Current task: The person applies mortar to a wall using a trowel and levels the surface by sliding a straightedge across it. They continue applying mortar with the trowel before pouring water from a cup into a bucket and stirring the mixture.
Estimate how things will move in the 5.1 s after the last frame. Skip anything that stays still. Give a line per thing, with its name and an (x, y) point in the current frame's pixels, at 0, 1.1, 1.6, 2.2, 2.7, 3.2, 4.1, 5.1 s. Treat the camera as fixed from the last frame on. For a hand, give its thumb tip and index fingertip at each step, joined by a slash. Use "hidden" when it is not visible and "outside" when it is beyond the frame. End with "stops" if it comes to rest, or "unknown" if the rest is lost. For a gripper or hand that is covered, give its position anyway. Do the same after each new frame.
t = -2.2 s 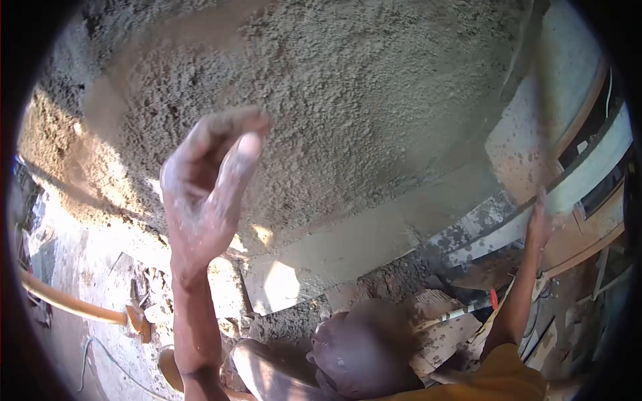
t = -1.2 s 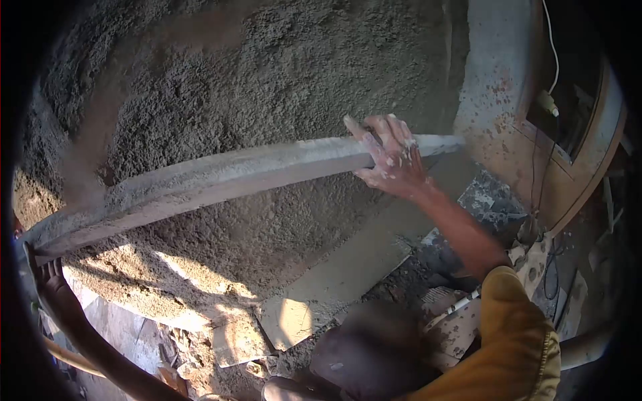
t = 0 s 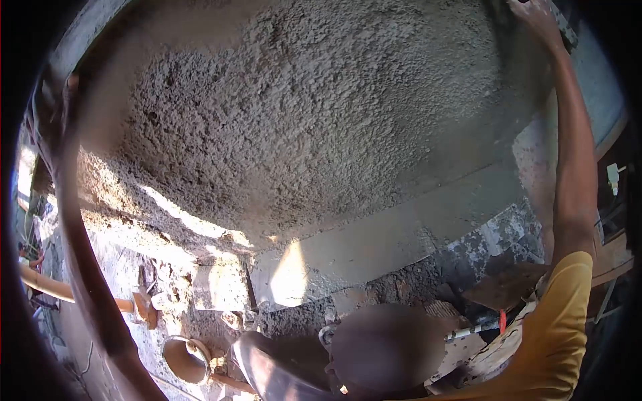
long metal straightedge: (95, 20) (242, 88) (311, 138) (308, 71) (362, 134) (369, 176) (329, 149) (318, 187)

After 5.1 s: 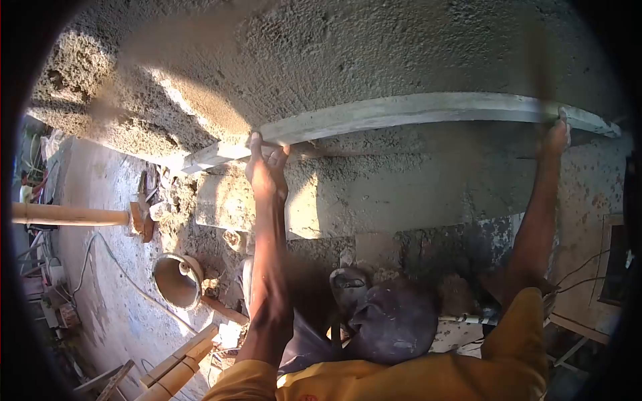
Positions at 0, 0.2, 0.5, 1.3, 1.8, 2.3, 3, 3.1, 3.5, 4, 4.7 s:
long metal straightedge: (391, 110) (404, 49) (410, 91) (404, 127) (432, 119) outside (387, 113) (397, 97) (364, 40) (407, 115) (511, 49)
left hand: (252, 135)/(256, 134) (184, 99)/(193, 97) (198, 121)/(200, 114) (243, 146)/(237, 139) (221, 140)/(228, 135) (149, 82)/(114, 62) (217, 138)/(215, 125) (203, 129)/(200, 113) (161, 91)/(171, 90) (240, 141)/(229, 131) (171, 100)/(148, 80)
right hand: (561, 107)/(559, 110) (580, 95)/(575, 95) (551, 111)/(545, 116) (514, 130)/(515, 136) (526, 124)/(526, 133) unknown

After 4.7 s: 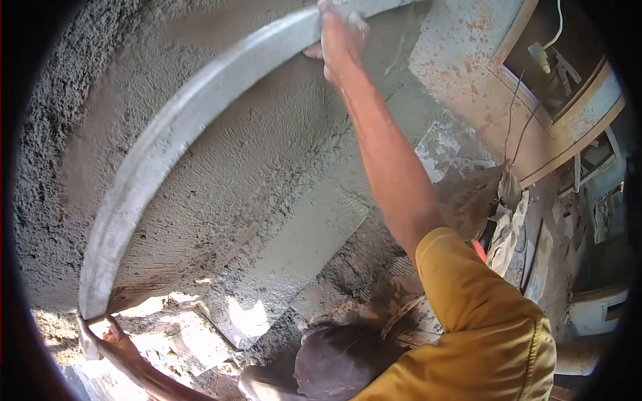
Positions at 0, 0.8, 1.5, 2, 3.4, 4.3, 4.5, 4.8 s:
long metal straightedge: (191, 108) (184, 288) (125, 357) hidden outside stops
left hand: (96, 320)/(78, 315) (150, 366)/(156, 355) outside/(182, 398) outside outside unknown
right hand: (323, 3)/(350, 17) (349, 69)/(349, 66) unknown

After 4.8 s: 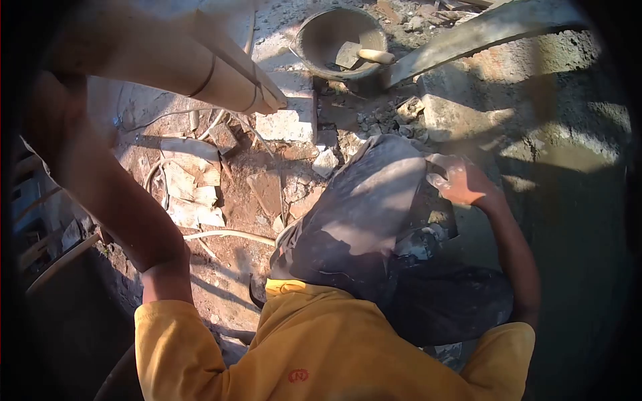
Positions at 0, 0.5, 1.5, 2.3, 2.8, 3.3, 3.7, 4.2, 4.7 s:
mortar bucket: (341, 44) (341, 44) (345, 46) (450, 133) (489, 170) (482, 185) (455, 176) (479, 208) (480, 214)
wooden-handled trowel: (357, 54) (357, 54) (357, 54) (377, 112) (499, 266) (481, 334) (486, 320) (486, 309) (484, 291)
right hand: (433, 176)/(433, 159) (474, 171)/(474, 157) (466, 187)/(465, 183) (463, 180)/(474, 171) (502, 309)/(503, 309) (475, 332)/(472, 340) (482, 326)/(481, 331) (480, 314)/(479, 319) (483, 297)/(483, 303)

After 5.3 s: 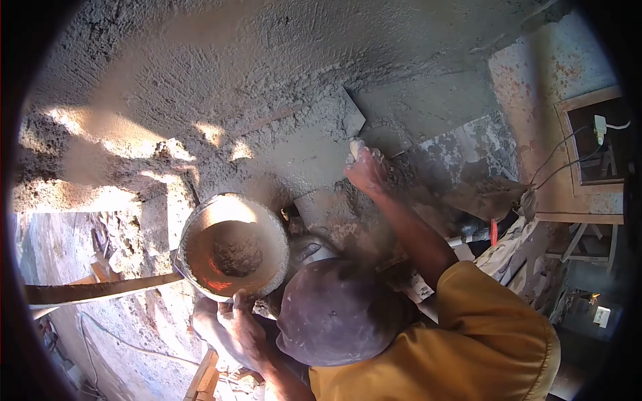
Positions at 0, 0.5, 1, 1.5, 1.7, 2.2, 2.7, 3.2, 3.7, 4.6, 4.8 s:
mortar bucket: (234, 248) (230, 251) (230, 252) (229, 249) (227, 248) (227, 262) (187, 290) (183, 284) (188, 281) (200, 260) (203, 258)
wooden-handled trowel: (348, 120) (341, 124) (345, 171) (331, 141) (328, 128) (277, 154) (213, 183) (229, 177) (258, 164) (320, 131) (314, 127)
left hand: (238, 297)/(231, 290) (231, 295)/(231, 288) (235, 295)/(236, 291) (237, 288)/(239, 287) (236, 287)/(240, 289) (233, 300)/(236, 297) (200, 332)/(203, 328) (187, 326)/(198, 318) (193, 313)/(199, 314) (200, 300)/(200, 296) (203, 297)/(204, 293)
right hand: (354, 158)/(366, 145) (342, 169)/(354, 156) (350, 198)/(352, 200) (329, 165)/(332, 162) (334, 170)/(338, 158) (292, 198)/(293, 194) (221, 203)/(227, 207) (245, 209)/(248, 212) (270, 195)/(271, 197) (323, 133)/(331, 120) (315, 128)/(324, 113)

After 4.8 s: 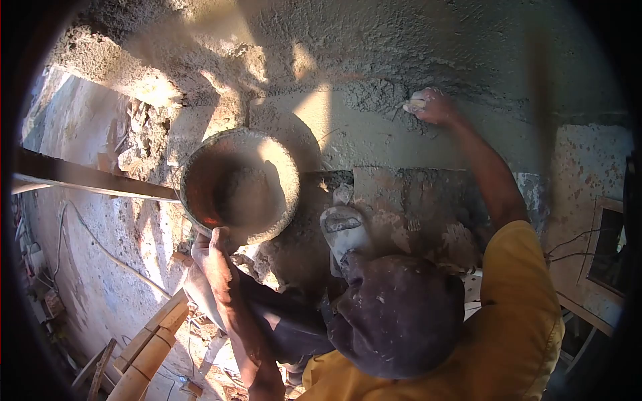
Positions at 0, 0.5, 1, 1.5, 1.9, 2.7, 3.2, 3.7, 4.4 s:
mortar bucket: (240, 186) (240, 187) (237, 194) (254, 185) (254, 191) (259, 190) (266, 187) (257, 192) (201, 156)
wooden-handled trowel: (395, 108) (316, 110) (453, 156) (408, 103) (354, 95) (438, 158) (453, 112) (331, 121) (333, 135)
left hand: (222, 230)/(224, 226) (225, 223)/(225, 220) (216, 239)/(221, 235) (229, 233)/(232, 229) (230, 230)/(230, 224) (232, 233)/(236, 231) (236, 230)/(241, 226) (234, 226)/(241, 227) (214, 193)/(220, 193)
right hand: (407, 109)/(417, 99) (372, 134)/(383, 118) (463, 158)/(475, 159) (421, 103)/(435, 95) (397, 121)/(416, 114) (461, 163)/(474, 168) (461, 112)/(471, 107) (373, 135)/(396, 127) (366, 177)/(377, 168)

